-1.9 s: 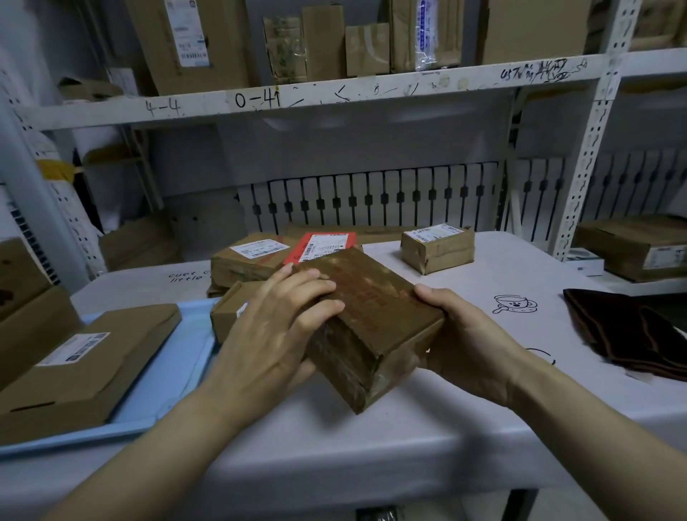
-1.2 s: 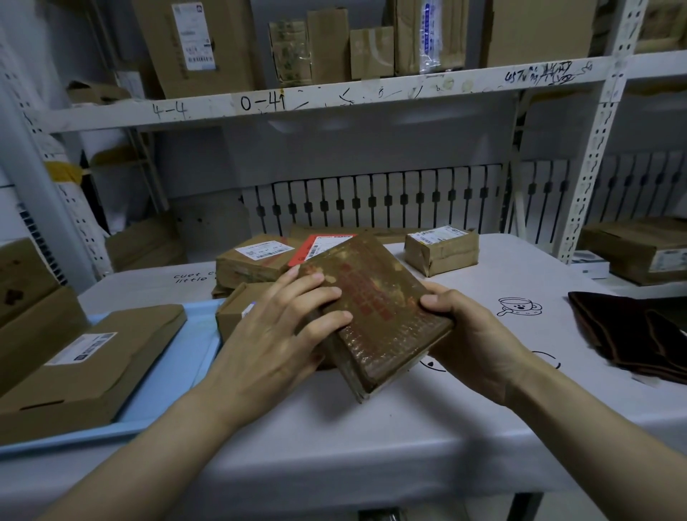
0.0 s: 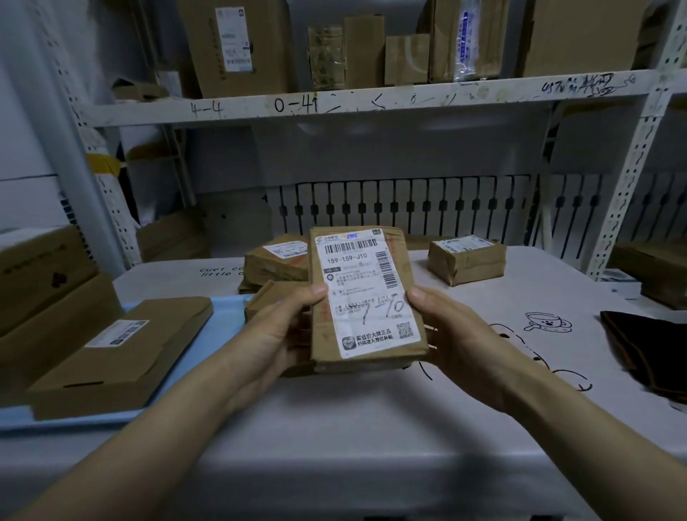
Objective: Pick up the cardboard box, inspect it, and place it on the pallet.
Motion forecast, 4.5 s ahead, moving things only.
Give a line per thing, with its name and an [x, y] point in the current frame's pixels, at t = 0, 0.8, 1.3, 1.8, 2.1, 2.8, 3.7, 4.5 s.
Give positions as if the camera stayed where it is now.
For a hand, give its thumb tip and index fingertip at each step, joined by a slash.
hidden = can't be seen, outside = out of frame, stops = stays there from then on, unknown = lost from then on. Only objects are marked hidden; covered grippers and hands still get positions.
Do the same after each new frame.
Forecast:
stained brown cardboard box: [366, 298] [136, 292] [118, 306] [109, 306] [133, 303] stops
small crumpled cardboard box: [467, 260] [467, 260] [467, 260] [467, 260] [467, 260] [467, 260] [448, 278] [432, 319]
left hand: [338, 291]/[350, 289] [56, 291]/[95, 291] [61, 286]/[98, 312] [58, 279]/[73, 300] [136, 272]/[82, 249] [433, 286]/[432, 288] [442, 260]/[430, 270] [444, 303]/[428, 306]
right hand: [407, 294]/[387, 290] [160, 262]/[162, 293] [131, 264]/[171, 296] [158, 277]/[166, 302] [197, 293]/[198, 305] [471, 286]/[466, 290] [479, 256]/[479, 270] [481, 312]/[470, 322]

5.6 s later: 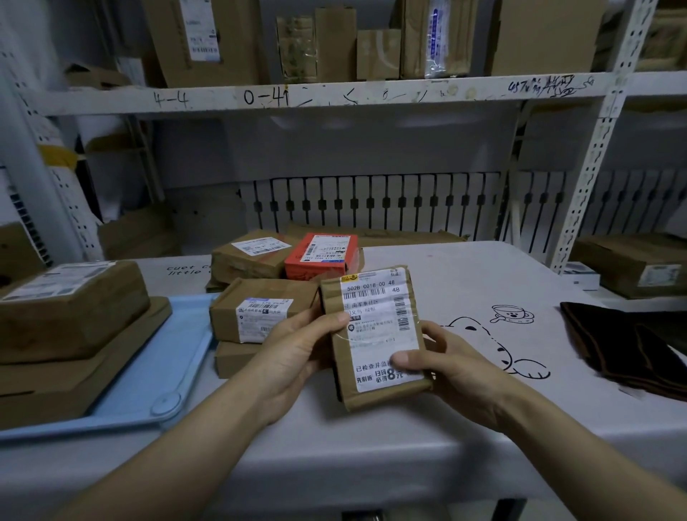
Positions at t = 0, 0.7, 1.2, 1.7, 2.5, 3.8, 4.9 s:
small crumpled cardboard box: [376, 336] [388, 322] [383, 336] [372, 333] [374, 331] [385, 352] [378, 332]
left hand: [350, 320]/[356, 304] [365, 324]/[331, 249] [349, 349]/[337, 273] [342, 361]/[327, 287] [347, 361]/[354, 286] [359, 370]/[350, 271] [365, 378]/[347, 285]
right hand: [395, 369]/[389, 335] [405, 364]/[411, 295] [400, 360]/[420, 272] [400, 373]/[413, 299] [391, 369]/[409, 274] [392, 380]/[404, 282] [400, 371]/[407, 290]

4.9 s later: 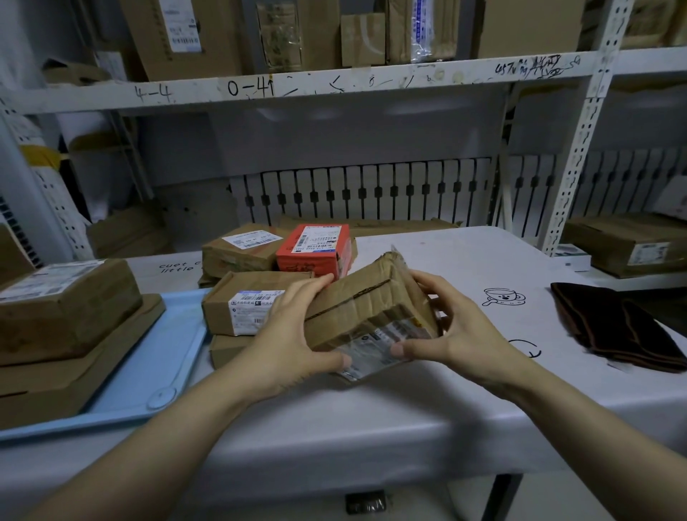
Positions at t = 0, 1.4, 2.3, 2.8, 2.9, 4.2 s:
small crumpled cardboard box: [370, 318] [377, 320] [364, 310] [315, 271] [283, 253] [38, 252]
left hand: [357, 363]/[337, 273] [342, 350]/[339, 278] [347, 320]/[339, 291] [253, 240]/[296, 260] [209, 230]/[260, 249] outside
right hand: [392, 355]/[398, 276] [409, 355]/[410, 278] [396, 322]/[381, 301] [349, 255]/[336, 252] [313, 238]/[300, 246] [86, 220]/[110, 250]

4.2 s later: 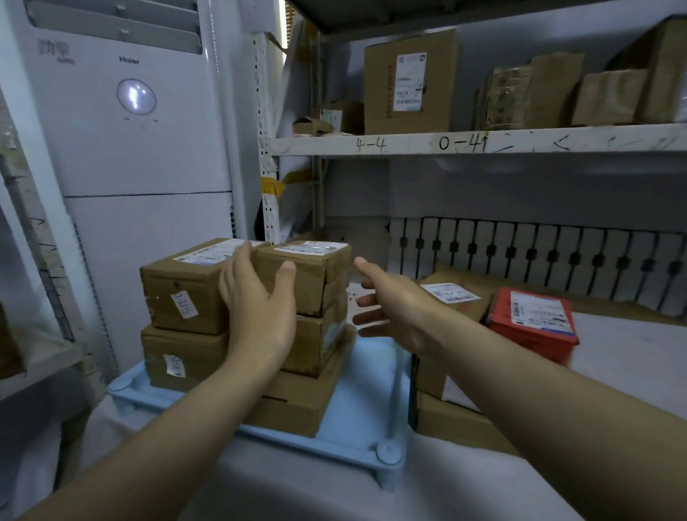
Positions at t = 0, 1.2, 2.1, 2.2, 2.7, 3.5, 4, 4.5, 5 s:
cardboard box with blue-striped label: [442, 381] [493, 386] [600, 439] [614, 447] [650, 442] [624, 434] [638, 443] [632, 469] [632, 447]
left hand: [283, 259]/[246, 235] [462, 369]/[458, 390] [568, 384]/[508, 368] [601, 384]/[520, 366] [652, 485]/[615, 418] [623, 498]/[600, 416] [624, 457]/[541, 341] [616, 481]/[597, 406] [618, 479]/[576, 404]
right hand: [357, 259]/[356, 285] [553, 368]/[535, 379] [662, 443]/[644, 451] [672, 454]/[636, 457] outside/[663, 447] outside/[648, 460] outside [686, 491]/outside outside/[646, 462]

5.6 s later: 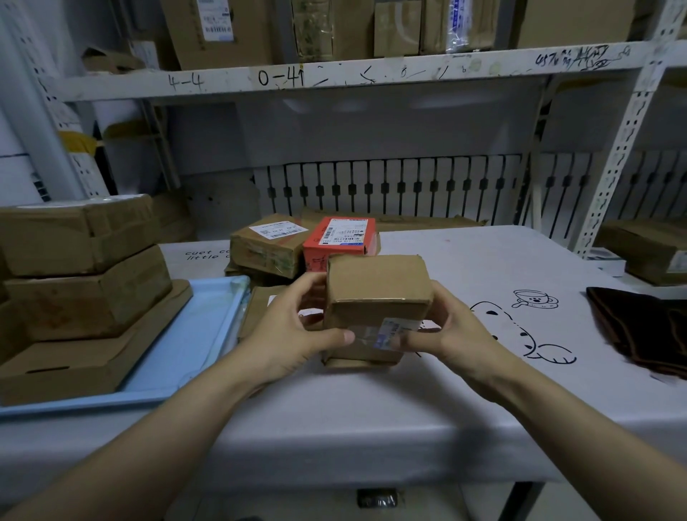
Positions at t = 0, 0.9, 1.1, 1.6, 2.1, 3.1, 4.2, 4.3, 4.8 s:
cardboard box with blue-striped label: [376, 309] [350, 291] [345, 290] [344, 292] [351, 291] [349, 315] [13, 157] outside outside
left hand: [354, 336]/[344, 276] [327, 316]/[337, 300] [317, 317]/[332, 301] [318, 307]/[328, 298] [333, 320]/[324, 287] [303, 337]/[310, 298] outside outside outside
right hand: [395, 346]/[393, 296] [372, 338]/[383, 287] [363, 340]/[373, 284] [374, 320]/[377, 278] [388, 336]/[382, 290] [377, 312]/[375, 273] [52, 153]/[67, 177] outside/[4, 155] outside

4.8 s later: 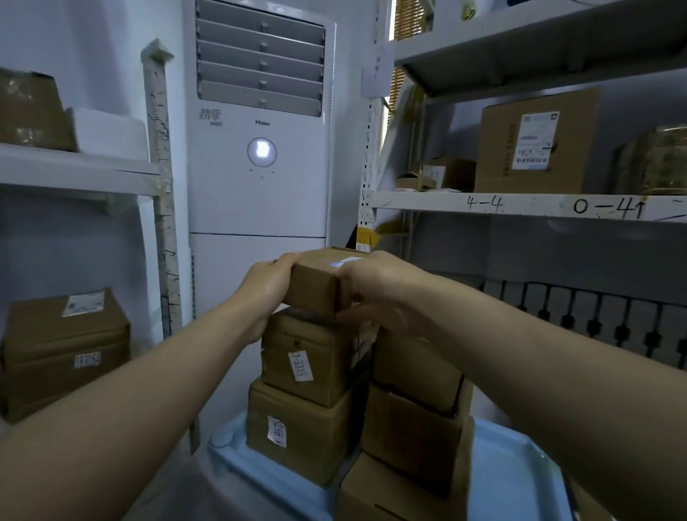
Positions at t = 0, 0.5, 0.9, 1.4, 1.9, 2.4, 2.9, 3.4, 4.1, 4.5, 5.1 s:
cardboard box with blue-striped label: [325, 279] [336, 291] [487, 332] stops
flat cardboard box with yellow-marked label: [588, 503] [588, 503] [588, 503] outside outside outside outside outside outside outside outside
left hand: [299, 249]/[309, 268] [307, 248]/[288, 253] [668, 494]/[666, 485] outside outside outside outside outside outside outside outside/[670, 478]
right hand: [338, 277]/[334, 276] [378, 282]/[366, 276] outside outside outside outside outside outside outside outside outside

